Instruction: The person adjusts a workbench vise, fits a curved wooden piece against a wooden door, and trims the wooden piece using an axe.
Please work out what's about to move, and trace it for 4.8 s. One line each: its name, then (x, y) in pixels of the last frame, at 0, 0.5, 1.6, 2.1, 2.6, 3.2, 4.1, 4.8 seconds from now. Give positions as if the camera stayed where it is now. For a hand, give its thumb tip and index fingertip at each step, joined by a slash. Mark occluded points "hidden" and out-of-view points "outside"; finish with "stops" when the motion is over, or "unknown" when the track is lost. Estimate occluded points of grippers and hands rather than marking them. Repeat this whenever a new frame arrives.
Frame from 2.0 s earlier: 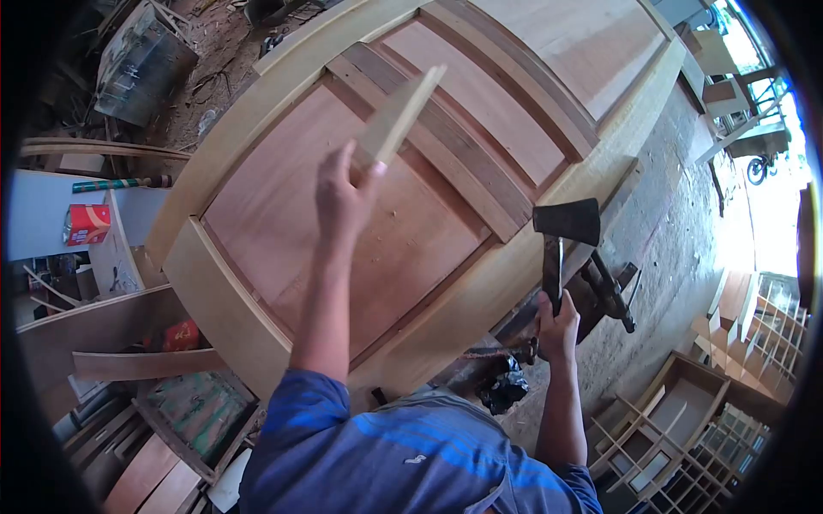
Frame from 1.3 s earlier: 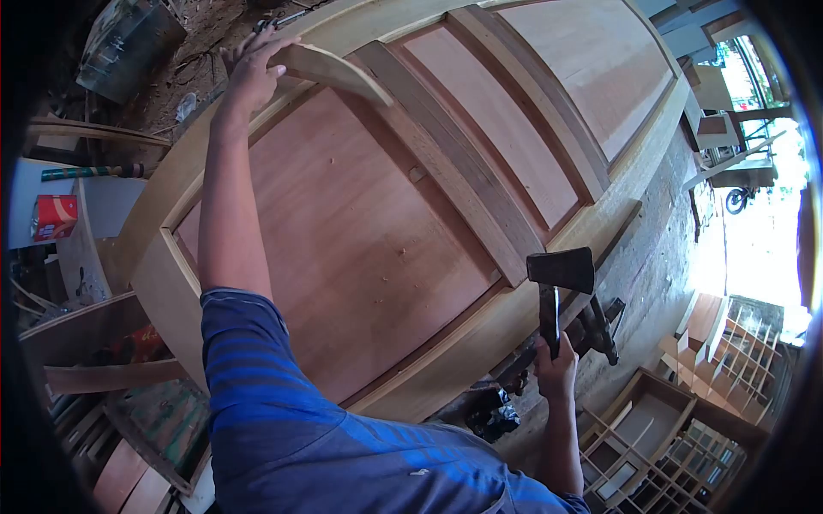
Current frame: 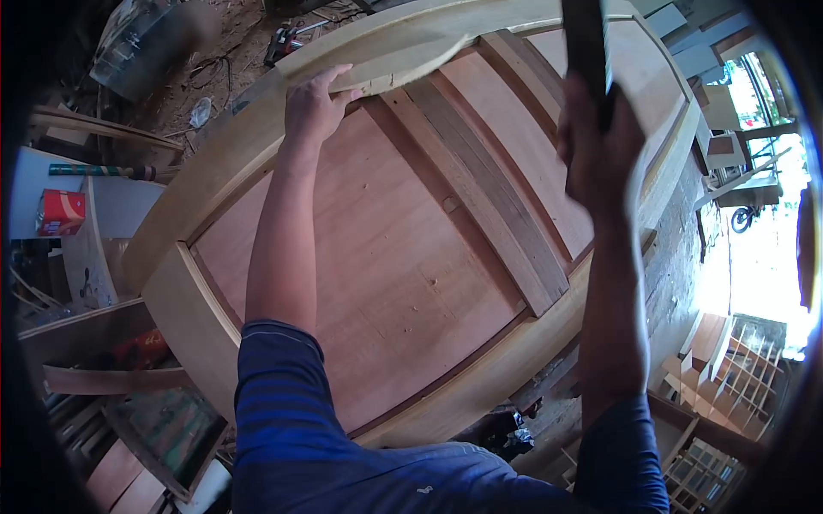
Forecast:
axe with dark wooden handle: (586, 45) (428, 57) (470, 12) (441, 20) (426, 8) (407, 28) (392, 37) (506, 7)
curved pale wooden piece: (401, 67) (394, 66) (417, 33) (422, 26) (390, 32) (390, 40) (374, 44) (431, 24)
left hand: (360, 93)/(350, 67) (360, 92)/(349, 65) (396, 37)/(384, 13) (394, 38)/(383, 16) (353, 56)/(342, 32) (352, 57)/(340, 34) (327, 74)/(319, 46) (396, 35)/(389, 12)
right hand: (567, 81)/(565, 102) (444, 107)/(460, 110) (464, 17)/(474, 31) (453, 52)/(465, 57) (436, 47)/(447, 56) (420, 64)/(436, 73) (409, 79)/(426, 79) (502, 46)/(510, 55)

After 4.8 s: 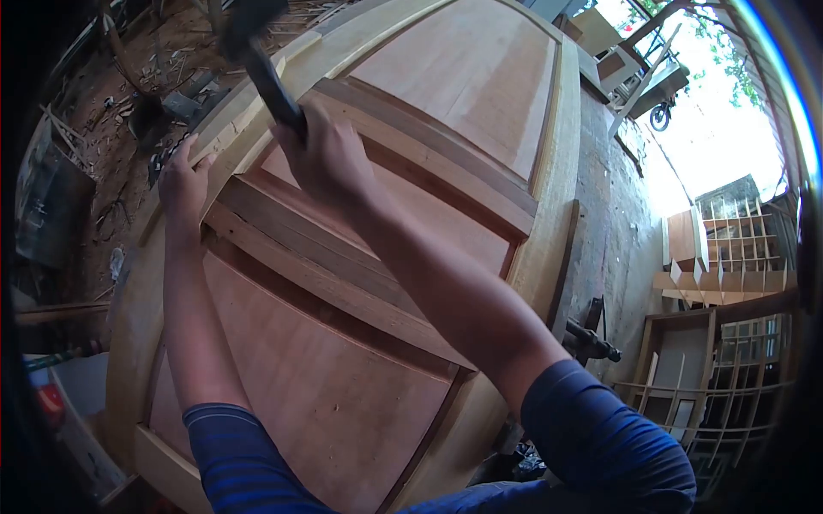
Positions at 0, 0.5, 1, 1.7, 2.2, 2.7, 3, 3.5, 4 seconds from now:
axe with dark wooden handle: (266, 77) (265, 107) (489, 277) (594, 380) (593, 381) (593, 386) (588, 384) (632, 344) (596, 291)
curved pale wooden piece: (238, 122) (241, 118) (333, 175) (539, 307) (541, 314) (486, 323) (531, 329) (557, 306) (562, 306)
left hand: (209, 154)/(194, 133) (206, 156)/(192, 136) (299, 227)/(282, 214) (505, 367)/(491, 362) (502, 375)/(487, 357) (499, 313)/(445, 274) (540, 321)/(535, 266) (552, 313)/(544, 288) (552, 324)/(545, 300)
right hand: (278, 129)/(300, 127) (280, 144)/(295, 147) (510, 338)/(504, 330) (593, 417)/(584, 420) (593, 418)/(580, 419) (593, 419)/(580, 423) (588, 421)/(578, 423) (627, 380)/(625, 373) (594, 332)/(597, 329)

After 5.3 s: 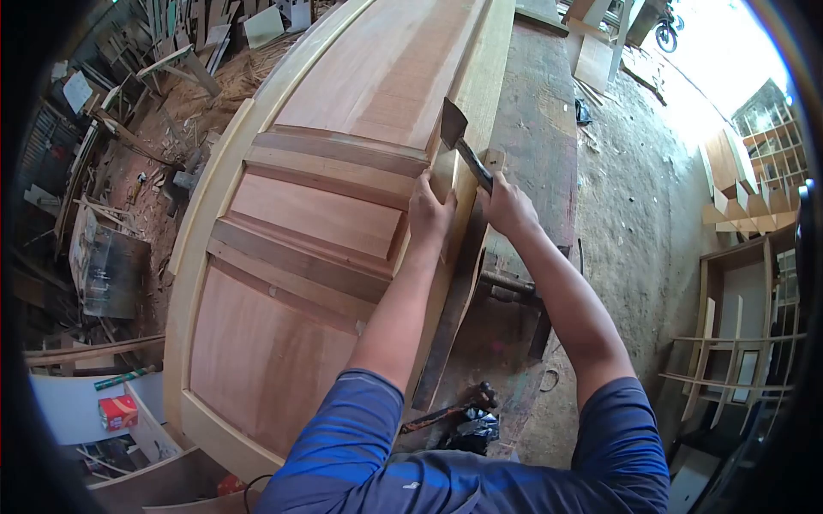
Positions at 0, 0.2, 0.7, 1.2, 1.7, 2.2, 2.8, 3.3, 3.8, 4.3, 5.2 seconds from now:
axe with dark wooden handle: (468, 155) (467, 154) (446, 352) (395, 448) (376, 465) (370, 459) (355, 480) (375, 481) (465, 471) (449, 397) (500, 391)
curved pale wooden piece: (444, 180) (443, 171) (411, 318) (357, 425) (347, 461) (343, 445) (329, 463) (335, 460) (324, 433) (305, 387) (315, 385)
left hand: (454, 196)/(429, 175) (454, 193)/(428, 171) (411, 351)/(386, 328) (366, 453)/(341, 435) outside/(333, 509) outside/(283, 495) (323, 511)/(282, 482) (359, 495)/(316, 474) (341, 463)/(310, 446) (323, 429)/(296, 401) (311, 337)/(288, 313)
right hand: (482, 191)/(496, 187) (479, 187)/(493, 186) (441, 397)/(455, 395) (396, 483)/(413, 472) (366, 491)/(394, 471) (362, 484)/(395, 466) (334, 498)/(374, 483) (376, 510)/(394, 492) (456, 492)/(462, 484) (422, 413)/(426, 416) (494, 408)/(485, 407)

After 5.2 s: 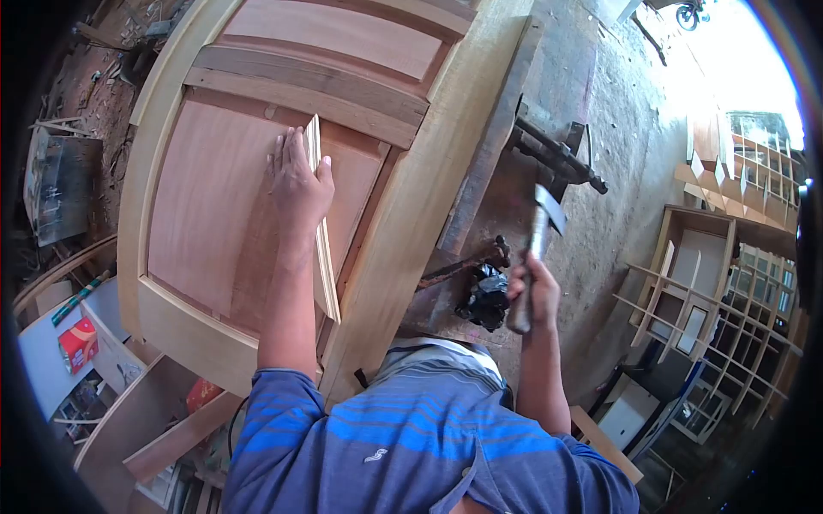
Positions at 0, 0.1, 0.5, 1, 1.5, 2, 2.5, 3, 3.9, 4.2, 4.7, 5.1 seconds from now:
axe with dark wooden handle: (539, 235) (552, 248) (518, 218) (500, 220) (506, 223) (650, 324) (521, 222) (565, 238) (495, 209) (514, 224) (611, 334) (630, 325)
right hand: (533, 253)/(520, 254) (554, 242)/(542, 243) (515, 240)/(507, 245) (526, 259)/(522, 262) (485, 235)/(482, 245) (647, 320)/(637, 320) (491, 232)/(489, 238) (546, 266)/(546, 274) (462, 236)/(466, 239) (496, 252)/(497, 259) (595, 293)/(586, 292) (618, 329)/(610, 325)

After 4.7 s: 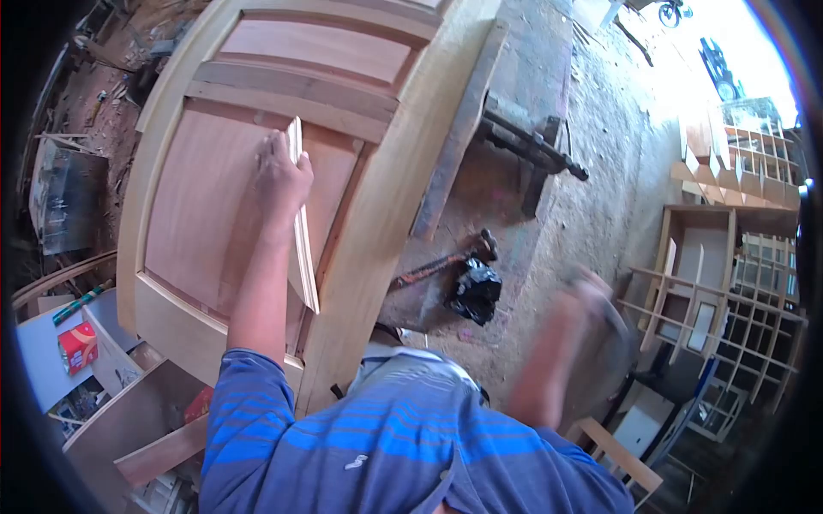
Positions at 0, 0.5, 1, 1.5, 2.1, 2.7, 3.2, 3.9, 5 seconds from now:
axe with dark wooden handle: (610, 321) (628, 307) (507, 215) (467, 212) (542, 263) (643, 337) (606, 273) (619, 298) (474, 222)
right hand: (588, 280)/(579, 280) (617, 314)/(608, 312) (497, 259)/(494, 265) (459, 239)/(457, 244) (522, 248)/(518, 253) (602, 289)/(600, 289) (595, 296)/(588, 294) (610, 314)/(604, 317) (447, 256)/(449, 264)

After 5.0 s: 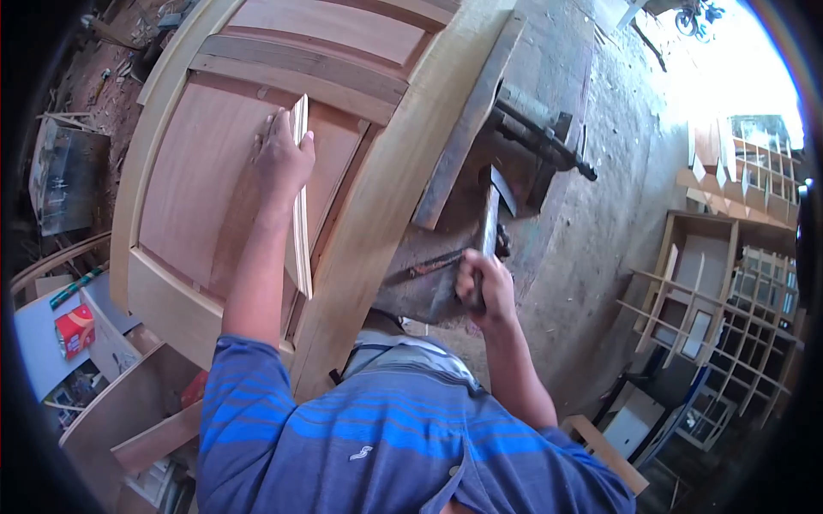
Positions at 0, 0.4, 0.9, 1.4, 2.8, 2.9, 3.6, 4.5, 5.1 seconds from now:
axe with dark wooden handle: (491, 216) (500, 124) (442, 77) (444, 68) stops
curved pale wooden piece: (300, 203) (305, 199) (302, 184) (287, 164) stops
left hand: (306, 133)/(281, 110) (306, 133)/(285, 109) (308, 130)/(289, 105) (397, 94)/(389, 62) (408, 71)/(395, 71) (408, 71)/(396, 71) (406, 73)/(396, 72) (390, 67)/(379, 70) (389, 67)/(379, 72)
right hand: (465, 250)/(466, 258) (475, 187)/(482, 183) (430, 108)/(451, 84) (432, 101)/(444, 68) (436, 102)/(447, 81) (436, 102)/(447, 81) (438, 97)/(448, 79) (431, 102)/(446, 83) (436, 104)/(448, 85)

